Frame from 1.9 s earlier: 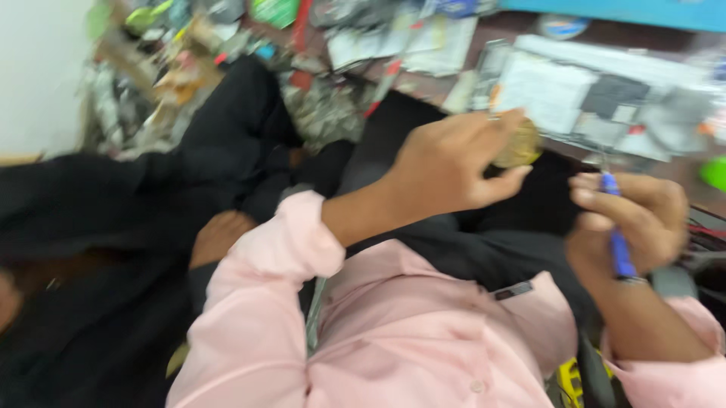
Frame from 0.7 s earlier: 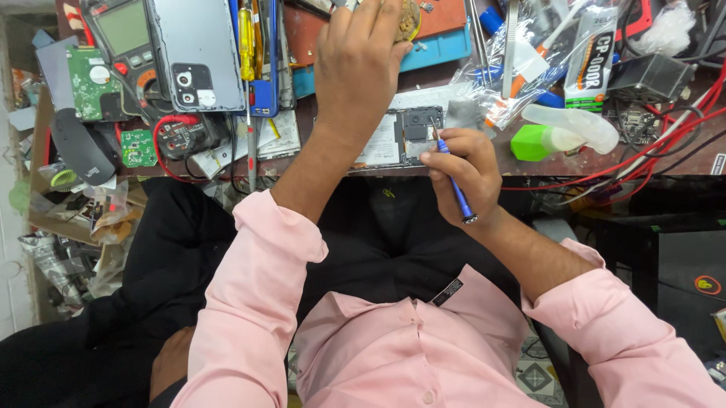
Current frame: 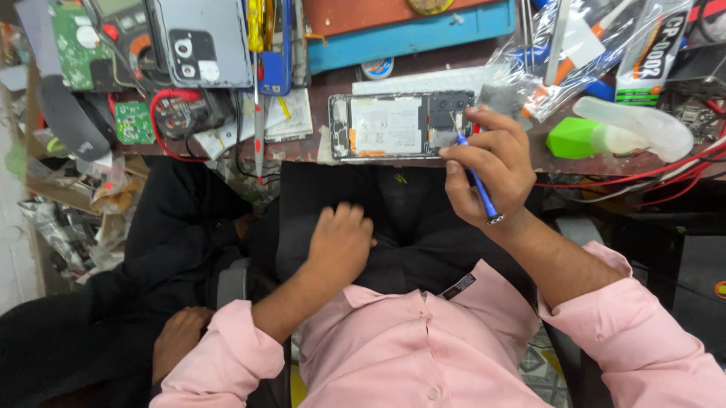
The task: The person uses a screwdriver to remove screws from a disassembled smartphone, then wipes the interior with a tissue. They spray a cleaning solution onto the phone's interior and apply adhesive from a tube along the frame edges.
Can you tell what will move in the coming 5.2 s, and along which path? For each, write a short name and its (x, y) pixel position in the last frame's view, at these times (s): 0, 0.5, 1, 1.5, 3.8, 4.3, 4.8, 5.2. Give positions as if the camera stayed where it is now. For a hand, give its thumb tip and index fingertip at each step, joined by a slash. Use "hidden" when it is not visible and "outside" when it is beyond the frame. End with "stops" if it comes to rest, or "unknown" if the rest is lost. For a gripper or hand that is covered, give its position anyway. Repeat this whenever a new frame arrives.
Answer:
blue precision screwdriver: (478, 181) (474, 184) (475, 182) (476, 182) (440, 157) (441, 157) (446, 161) (524, 166)
left hand: (371, 240)/(361, 228) (358, 248)/(356, 224) (364, 220)/(364, 210) (377, 208)/(376, 200) unknown
right hand: (453, 157)/(448, 151) (460, 158)/(452, 153) (463, 158)/(455, 153) (460, 154)/(454, 150) (421, 152)/(409, 137) (416, 149)/(409, 134) (422, 148)/(421, 142) (526, 172)/(518, 137)

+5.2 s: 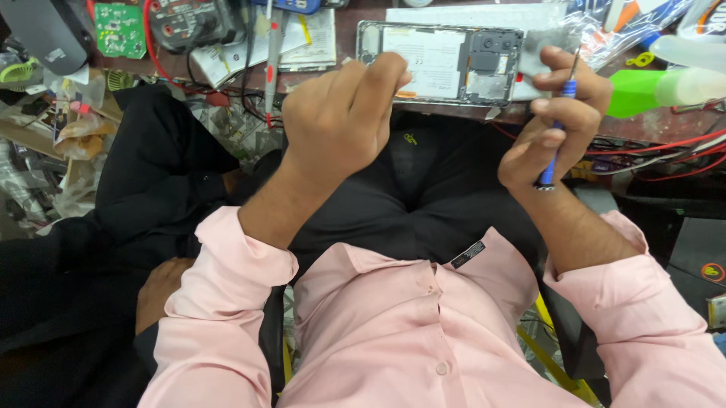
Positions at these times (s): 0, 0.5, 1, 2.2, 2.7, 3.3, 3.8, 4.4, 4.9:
blue precision screwdriver: (558, 127) (565, 158) (470, 122) hidden outside outside outside hidden hidden
white tissue: hidden hidden hidden hidden hidden (497, 129) (451, 171) (439, 208) (456, 186)
left hand: (402, 63)/(397, 53) (429, 158)/(443, 136) (435, 149)/(389, 168) unknown
right hand: (558, 134)/(550, 97) (554, 146)/(587, 115) (458, 144)/(460, 158) (430, 169)/(440, 169) (427, 160)/(441, 159) (513, 145)/(518, 138) (450, 194)/(458, 181) (443, 209)/(452, 202) (476, 187)/(474, 190)

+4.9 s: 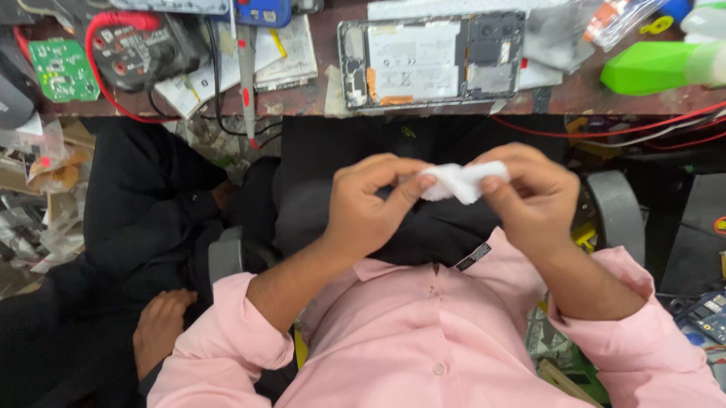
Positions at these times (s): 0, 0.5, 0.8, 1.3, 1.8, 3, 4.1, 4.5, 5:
white tissue: (461, 181) (474, 196) (468, 191) (445, 194) (445, 196) (516, 27) (714, 154) outside (647, 245)
green spray bottle with white trigger: (672, 66) (672, 66) (672, 66) (672, 66) (672, 66) (672, 66) (672, 66) outside (712, 79)
left hand: (433, 178)/(431, 167) (455, 216)/(452, 170) (448, 186)/(458, 175) (436, 180)/(440, 166) (437, 190)/(430, 177) (463, 109)/(462, 70) (474, 134)/(484, 92) (715, 69)/outside (647, 111)/(663, 63)
right hand: (482, 179)/(479, 180) (487, 190)/(493, 183) (470, 186)/(482, 187) (434, 222)/(454, 191) (450, 203)/(444, 192) (538, 56)/(527, 30) outside/(702, 154) outside (617, 249)/(686, 259)

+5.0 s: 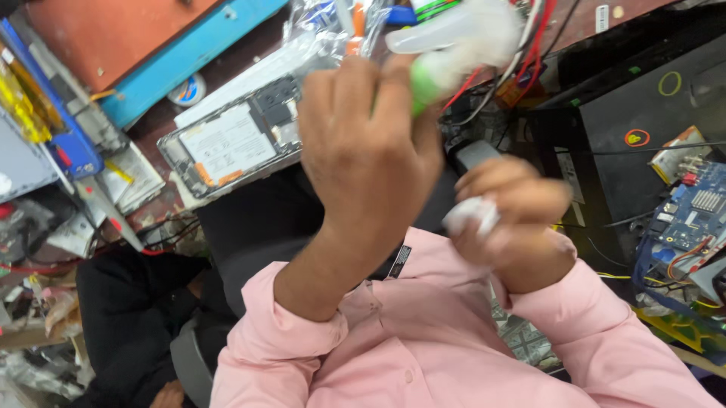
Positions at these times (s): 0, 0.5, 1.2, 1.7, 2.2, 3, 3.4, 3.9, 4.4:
white tissue: (472, 215) (534, 200) (586, 175) (441, 137) (352, 76) (320, 85) (318, 83) (320, 83) (336, 78)
green spray bottle with white trigger: (440, 70) outside outside hidden hidden hidden hidden hidden hidden
left hand: (440, 101)/(418, 65) outside (627, 9)/outside (346, 155)/(324, 139) (341, 145)/(299, 117) (341, 145)/(297, 127) stops
right hand: (458, 227)/(498, 218) (541, 210)/(569, 221) (604, 170)/(637, 171) (443, 131)/(458, 121) (396, 84)/(347, 76) (363, 94)/(320, 90) (362, 98)/(317, 89) (362, 100)/(319, 88) (380, 97)/(335, 87)

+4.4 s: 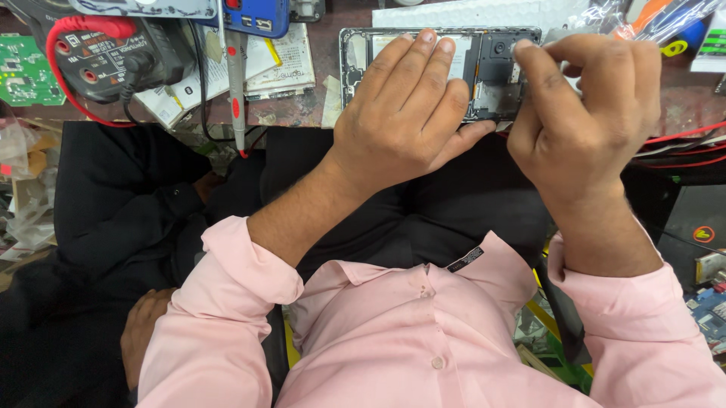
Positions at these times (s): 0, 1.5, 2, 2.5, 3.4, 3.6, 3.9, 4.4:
white tissue: (521, 48) (497, 99) (474, 106) (449, 107) (457, 113) (487, 107) (484, 103) (466, 129)
left hand: (470, 122)/(444, 84) (389, 117)/(385, 91) (397, 115)/(390, 97) (382, 124)/(402, 99) (389, 131)/(419, 106) (385, 116)/(404, 98) (222, 29)/(211, 34) outside
right hand: (551, 92)/(521, 58) (528, 104)/(503, 102) (498, 109)/(475, 109) (463, 107)/(448, 108) (479, 119)/(458, 115) (501, 115)/(484, 109) (499, 107)/(481, 108) (487, 124)/(461, 127)

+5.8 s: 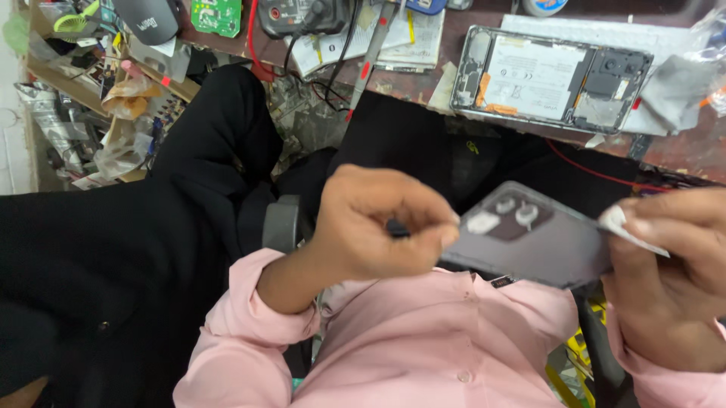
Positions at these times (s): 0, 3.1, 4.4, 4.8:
left hand: (448, 233)/(444, 222) (484, 142)/(486, 125) (510, 190)/(506, 167) (518, 239)/(526, 177)

